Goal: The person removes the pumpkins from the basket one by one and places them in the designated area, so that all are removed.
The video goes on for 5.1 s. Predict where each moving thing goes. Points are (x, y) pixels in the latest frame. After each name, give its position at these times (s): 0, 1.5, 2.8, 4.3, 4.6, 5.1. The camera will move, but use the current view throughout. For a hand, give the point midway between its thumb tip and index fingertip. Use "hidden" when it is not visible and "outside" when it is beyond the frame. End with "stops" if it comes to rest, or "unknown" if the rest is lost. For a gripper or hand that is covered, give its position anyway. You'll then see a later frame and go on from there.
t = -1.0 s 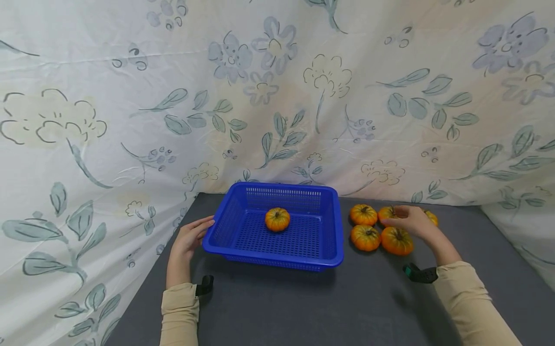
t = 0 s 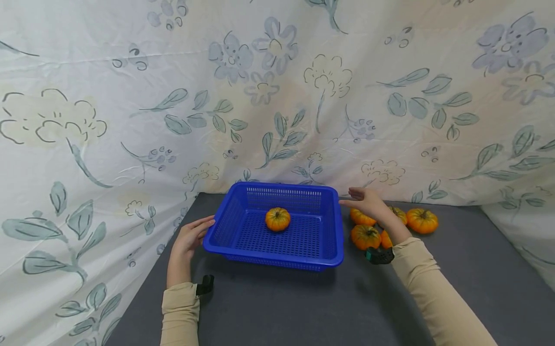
small orange pumpkin: (277, 219) (277, 219) (277, 219) (274, 239) (274, 234) (278, 222)
right hand: (347, 195) (300, 197) (282, 217) (279, 236) (280, 231) (285, 220)

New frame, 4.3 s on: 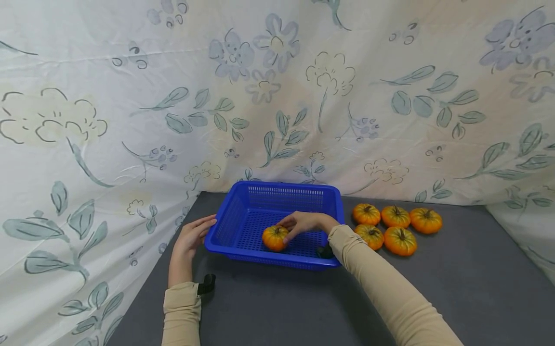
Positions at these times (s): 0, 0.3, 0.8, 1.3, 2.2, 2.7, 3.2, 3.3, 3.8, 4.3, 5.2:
small orange pumpkin: (276, 238) (275, 233) (280, 222) (292, 211) (338, 205) (368, 207) (396, 214) (400, 217) (422, 228) (433, 242) (434, 245)
right hand: (281, 235) (281, 230) (286, 219) (299, 210) (348, 203) (380, 207) (408, 214) (413, 215) (437, 229) (445, 241) (446, 243)

